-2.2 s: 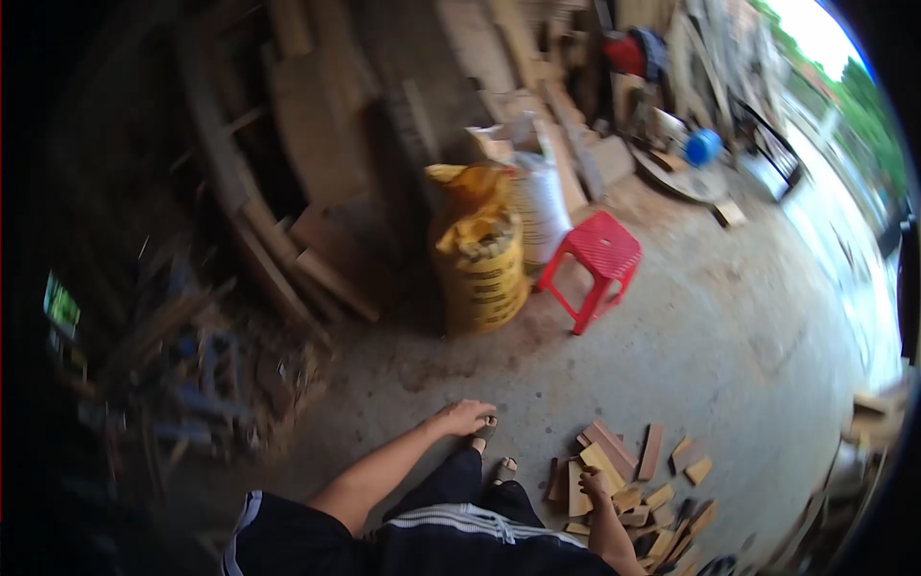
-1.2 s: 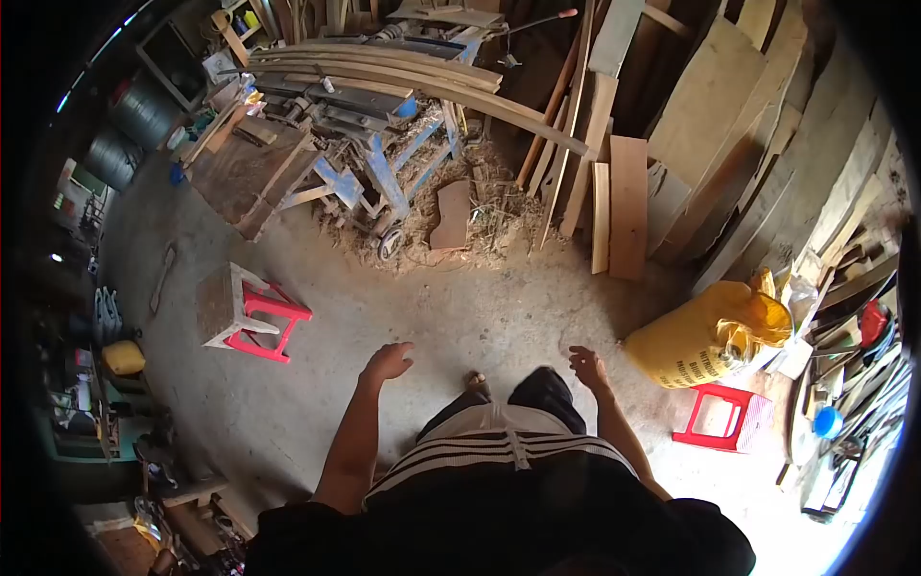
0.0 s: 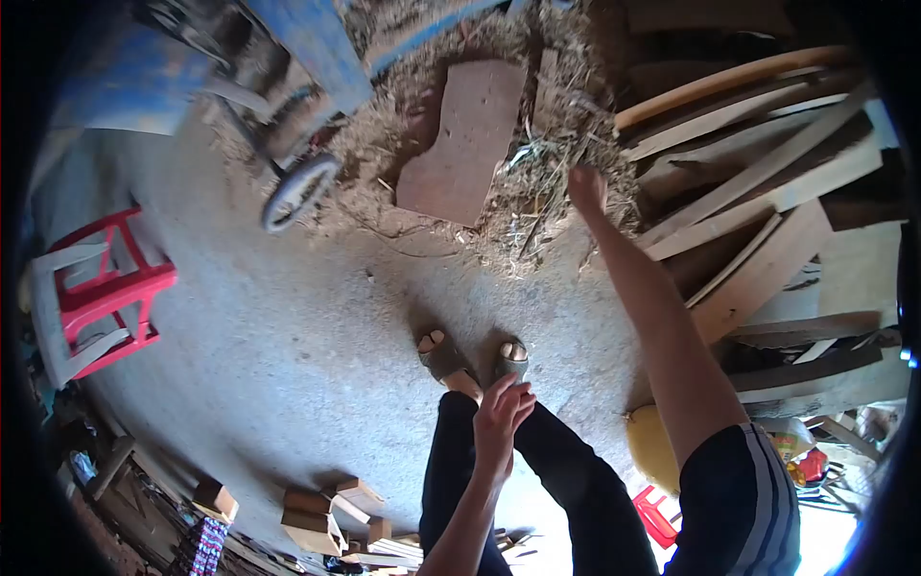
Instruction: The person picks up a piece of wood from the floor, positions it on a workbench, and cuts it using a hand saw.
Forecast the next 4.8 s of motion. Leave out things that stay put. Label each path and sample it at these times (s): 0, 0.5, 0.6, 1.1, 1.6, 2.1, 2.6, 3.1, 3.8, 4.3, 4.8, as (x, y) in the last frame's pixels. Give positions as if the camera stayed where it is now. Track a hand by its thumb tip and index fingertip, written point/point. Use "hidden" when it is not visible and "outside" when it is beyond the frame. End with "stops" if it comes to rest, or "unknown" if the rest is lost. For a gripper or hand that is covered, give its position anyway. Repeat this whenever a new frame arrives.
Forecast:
tapered piece of light wood: (545, 91) (553, 80) (549, 77) (480, 72) hidden hidden hidden hidden hidden hidden hidden
left hand: (516, 394)/(517, 377) (446, 328)/(453, 311) (455, 331)/(457, 315) (468, 54)/outside unknown
right hand: (568, 167)/(570, 175) (539, 122)/(546, 123) (551, 131)/(548, 132) (587, 156)/(568, 92) unknown

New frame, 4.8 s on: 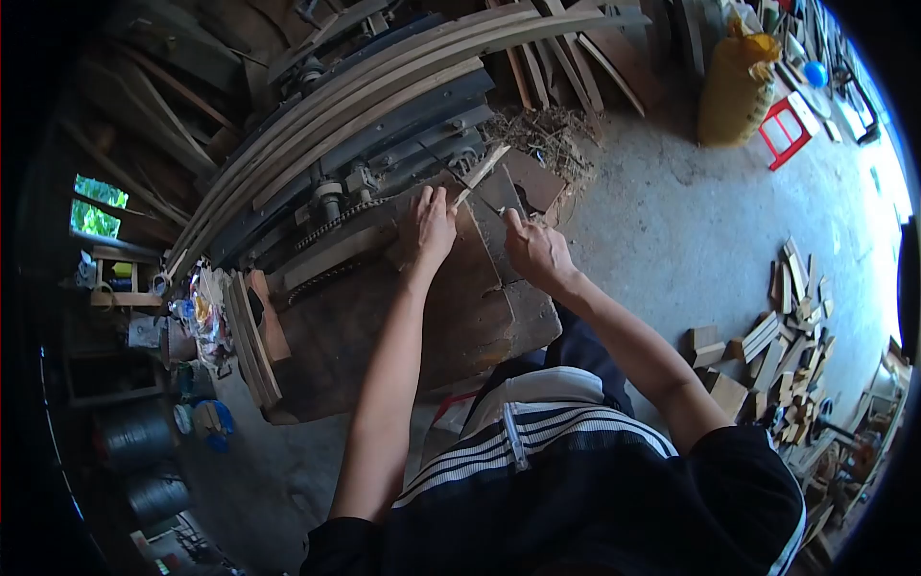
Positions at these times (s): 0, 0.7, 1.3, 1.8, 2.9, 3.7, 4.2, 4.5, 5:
tapered piece of light wood: (458, 197) (441, 188) (440, 191) (438, 195) stops
hand saw with a narrow dark blade and pale handle: (476, 194) (459, 188) (447, 184) (471, 202) (474, 204) (471, 198) (444, 175) (473, 199) (439, 172)
left hand: (454, 212)/(444, 191) (443, 202)/(427, 181) (445, 200)/(432, 182) stops
right hand: (518, 235)/(516, 225) (494, 217)/(500, 212) (484, 215)/(485, 207) (504, 226)/(506, 219) (505, 226)/(505, 217) (501, 229)/(503, 222) (477, 207)/(479, 198) (504, 230)/(505, 221) (473, 201)/(474, 195)

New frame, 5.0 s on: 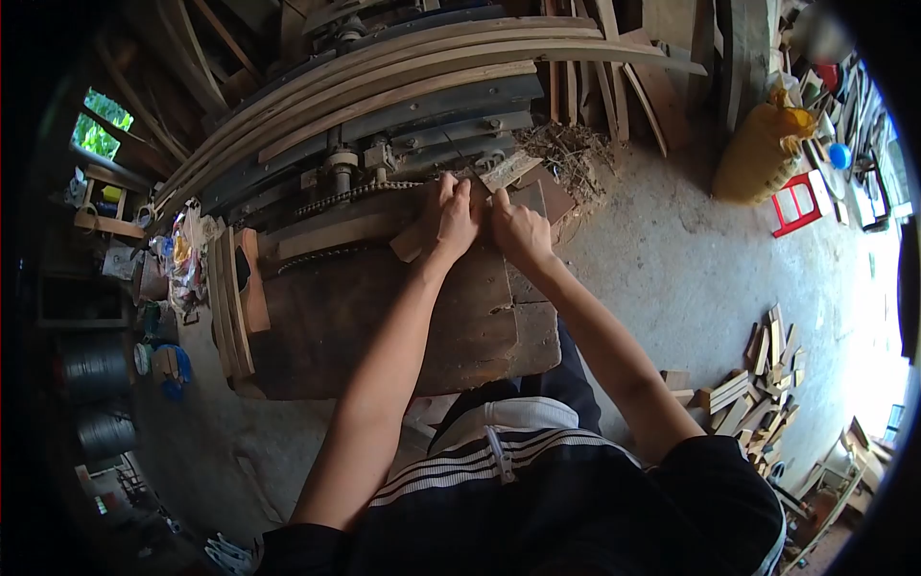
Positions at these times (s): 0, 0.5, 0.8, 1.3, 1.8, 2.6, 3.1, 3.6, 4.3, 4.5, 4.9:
hand saw with a narrow dark blade and pale handle: (475, 173) (464, 162) (464, 162) (472, 171) (487, 183) (482, 180) (514, 222) (498, 199) (502, 203) (472, 170) (476, 172)
left hand: (477, 204)/(468, 183) (475, 194)/(467, 185) (462, 175)/(455, 171) (460, 183)/(453, 181) (467, 186)/(460, 184) (456, 180)/(448, 177) stops
right hand: (503, 212)/(506, 205) (497, 204)/(500, 201) (499, 204)/(501, 199) (502, 218)/(506, 207) (508, 221)/(512, 216) (511, 224)/(516, 214) (536, 252)/(537, 240) (524, 240)/(527, 229) (522, 237)/(525, 223) (499, 211)/(505, 202) (505, 216)/(508, 205)

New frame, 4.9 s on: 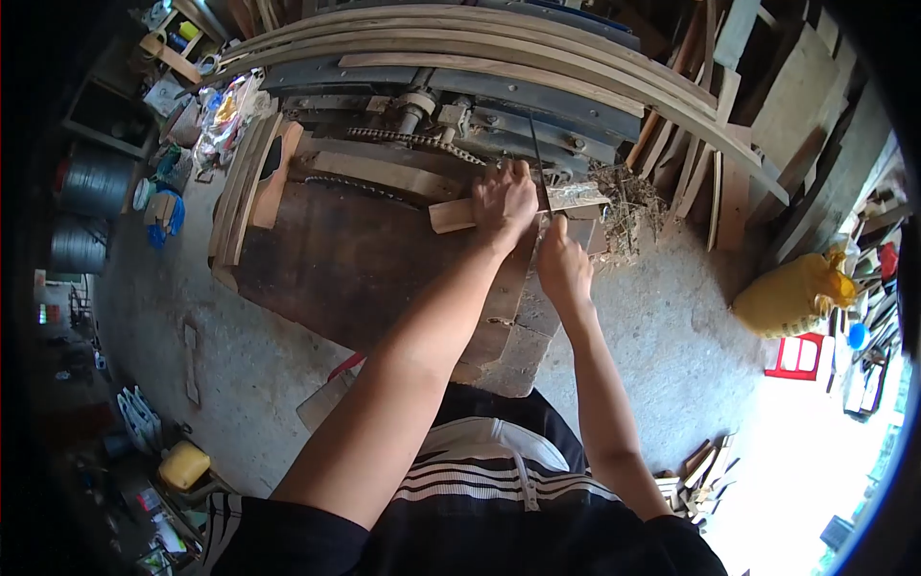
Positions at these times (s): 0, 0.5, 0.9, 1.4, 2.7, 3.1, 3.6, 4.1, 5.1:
hand saw with a narrow dark blade and pale handle: (544, 183) (547, 188) (545, 181) (552, 216) (557, 222) (551, 202) (554, 220) (546, 188) (552, 209)
right hand: (549, 238)/(558, 230) (552, 244)/(561, 236) (552, 239)/(558, 230) (558, 270)/(566, 261) (566, 271)/(572, 263) (563, 260)/(569, 252) (562, 272)/(570, 266) (557, 238)/(562, 237) (562, 259)/(568, 259)

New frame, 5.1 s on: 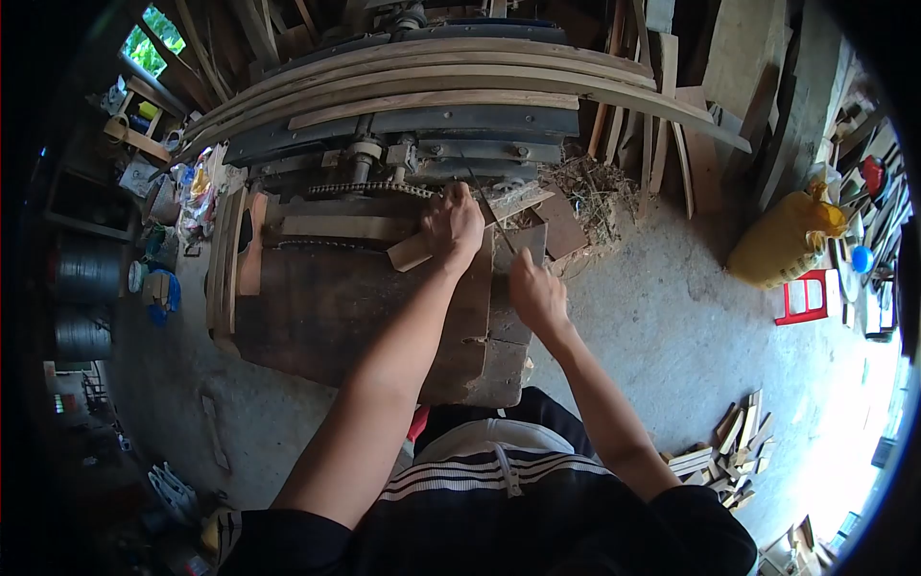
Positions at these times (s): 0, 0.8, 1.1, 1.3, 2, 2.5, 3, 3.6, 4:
hand saw with a narrow dark blade and pale handle: (498, 225) (497, 223) (483, 197) (501, 236) (485, 199) (494, 215) (505, 230) (482, 193) (484, 198)
right hand: (518, 269)/(524, 267) (517, 264)/(522, 262) (506, 243)/(512, 242) (522, 273)/(529, 271) (503, 237)/(509, 235) (521, 258)/(525, 253) (525, 264)/(531, 263) (501, 231)/(506, 230) (506, 235)/(511, 235)

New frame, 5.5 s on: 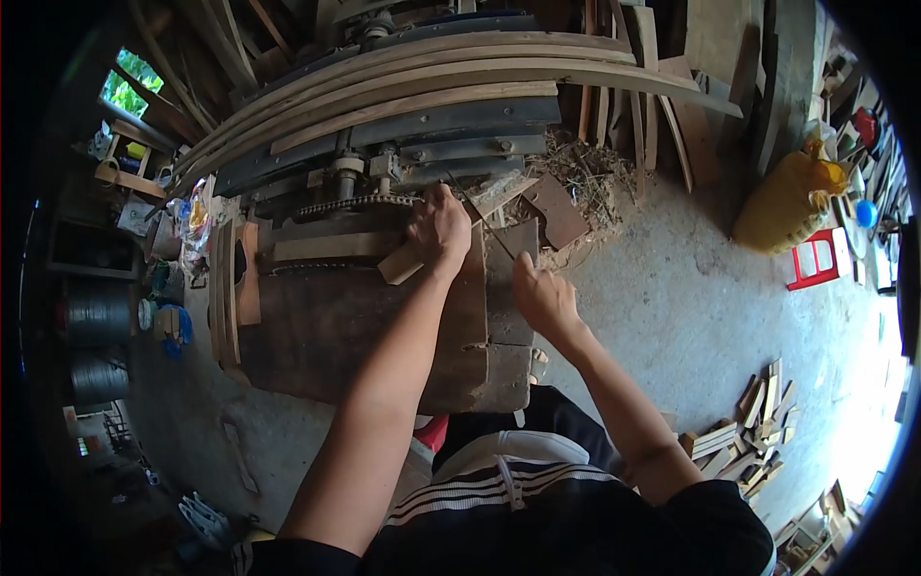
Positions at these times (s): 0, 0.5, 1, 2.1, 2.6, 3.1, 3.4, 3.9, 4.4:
hand saw with a narrow dark blade and pale handle: (494, 235) (488, 225) (468, 202) (494, 237) (487, 227) (472, 205) (491, 232) (483, 219) (470, 201)
right hand: (517, 271)/(523, 267) (514, 267)/(518, 263) (494, 242)/(501, 238) (517, 266)/(520, 266) (512, 272)/(520, 267) (505, 248)/(507, 243) (514, 267)/(519, 267) (511, 261)/(514, 260) (499, 242)/(503, 240)

